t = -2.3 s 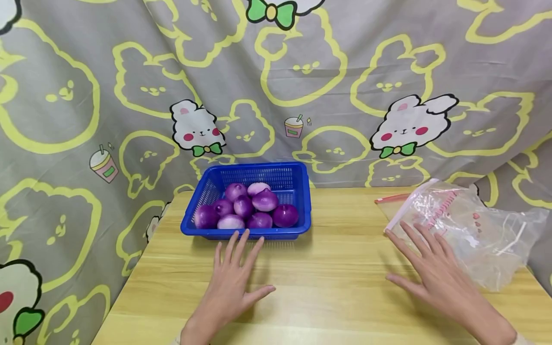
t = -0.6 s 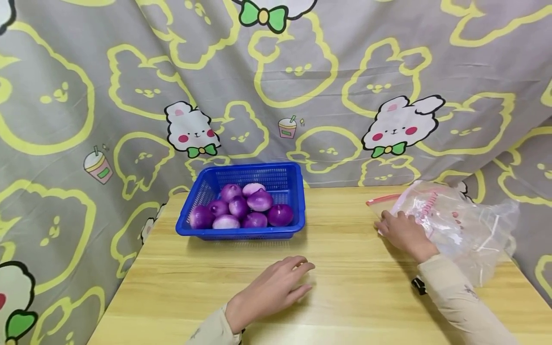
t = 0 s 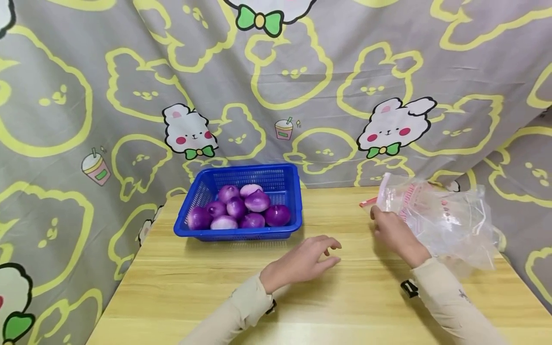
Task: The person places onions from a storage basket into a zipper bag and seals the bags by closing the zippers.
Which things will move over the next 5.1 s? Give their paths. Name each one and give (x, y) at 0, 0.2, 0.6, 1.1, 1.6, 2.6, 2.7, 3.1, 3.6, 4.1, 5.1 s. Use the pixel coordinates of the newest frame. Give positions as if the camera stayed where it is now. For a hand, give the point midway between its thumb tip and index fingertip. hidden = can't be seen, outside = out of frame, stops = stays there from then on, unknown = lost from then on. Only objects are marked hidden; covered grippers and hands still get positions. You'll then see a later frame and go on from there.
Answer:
clear zipper bag with white zip: (436, 220) (425, 216) (400, 213) (386, 215) (374, 214) (360, 211) (357, 211) (351, 217) (352, 217) (348, 218) (346, 216)
left hand: (343, 255) (345, 241) (343, 218) (349, 225) (333, 226) (327, 242) (327, 243) (327, 239) (329, 247) (327, 242) (257, 200)
right hand: (377, 223) (371, 225) (357, 234) (355, 229) (364, 219) (368, 182) (361, 183) (335, 196) (350, 195) stops

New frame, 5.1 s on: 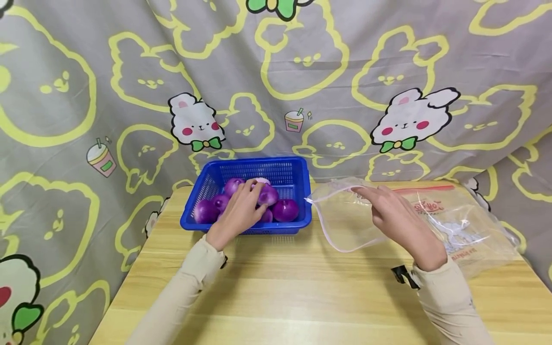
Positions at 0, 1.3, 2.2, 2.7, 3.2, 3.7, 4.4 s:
purple onion with pointed tip: (267, 196) (281, 189) (334, 217) (347, 218) (350, 226) (347, 226) (357, 201)
left hand: (265, 195) (282, 189) (332, 222) (346, 222) (349, 227) (347, 228) (340, 232)

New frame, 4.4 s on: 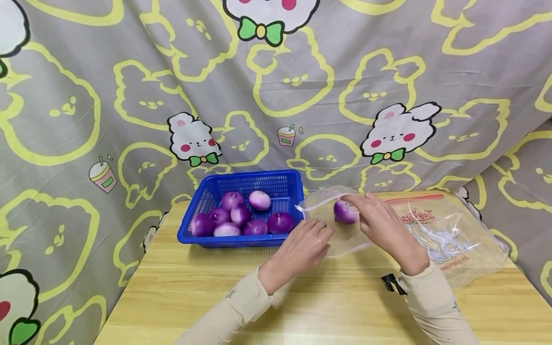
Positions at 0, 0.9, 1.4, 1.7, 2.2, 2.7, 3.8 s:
dark purple onion: (280, 223) (280, 223) (280, 223) (280, 223) (284, 222) (284, 215) (295, 205)
left hand: (331, 240) (292, 228) (276, 217) (281, 214) (285, 220) (286, 214) (297, 210)

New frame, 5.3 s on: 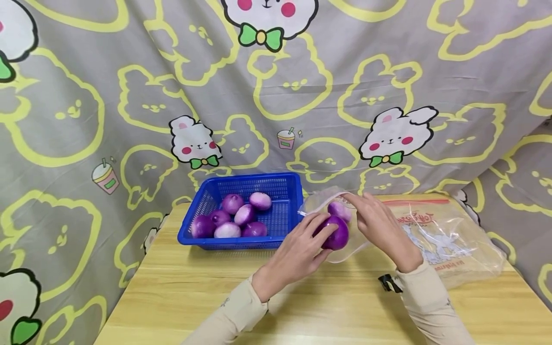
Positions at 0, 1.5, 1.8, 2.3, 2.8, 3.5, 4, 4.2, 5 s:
dark purple onion: (334, 233) (344, 228) stops
round purple onion: (254, 230) (254, 230) (254, 230) (254, 230) (254, 230) (254, 230) (261, 228) (263, 228) (264, 223)
left hand: (336, 240) (325, 254) (318, 252) (294, 237) (262, 220) (261, 226) (262, 229) (263, 229) (267, 223)

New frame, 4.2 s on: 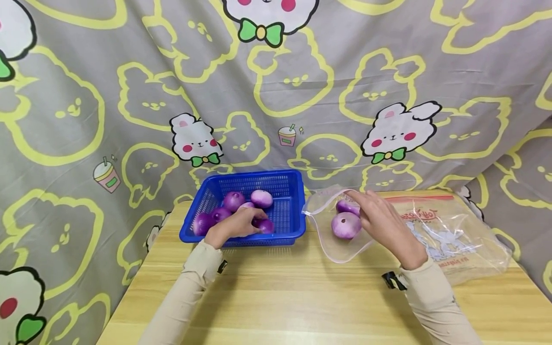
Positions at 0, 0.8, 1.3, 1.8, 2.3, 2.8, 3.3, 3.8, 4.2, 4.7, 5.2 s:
round purple onion: (264, 226) (265, 221) (271, 208) (288, 212) (324, 237) (333, 236) (329, 223) (323, 217) stops
left hand: (264, 227) (269, 221) (274, 210) (290, 218) (325, 244) (336, 244) (329, 229) (326, 221) (329, 221) (328, 240) (324, 246)

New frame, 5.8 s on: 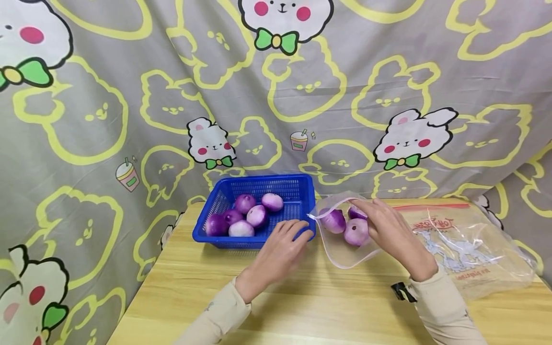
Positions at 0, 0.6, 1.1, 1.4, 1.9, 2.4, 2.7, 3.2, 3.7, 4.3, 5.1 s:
pale purple onion: (241, 230) (241, 230) (241, 230) (241, 230) (250, 228) (254, 227) (257, 227) (273, 218) (290, 220) (309, 235) (336, 245)
left hand: (309, 240) (279, 228) (255, 221) (245, 221) (249, 227) (251, 226) (253, 223) (268, 217) (286, 222) (312, 240) (339, 251)

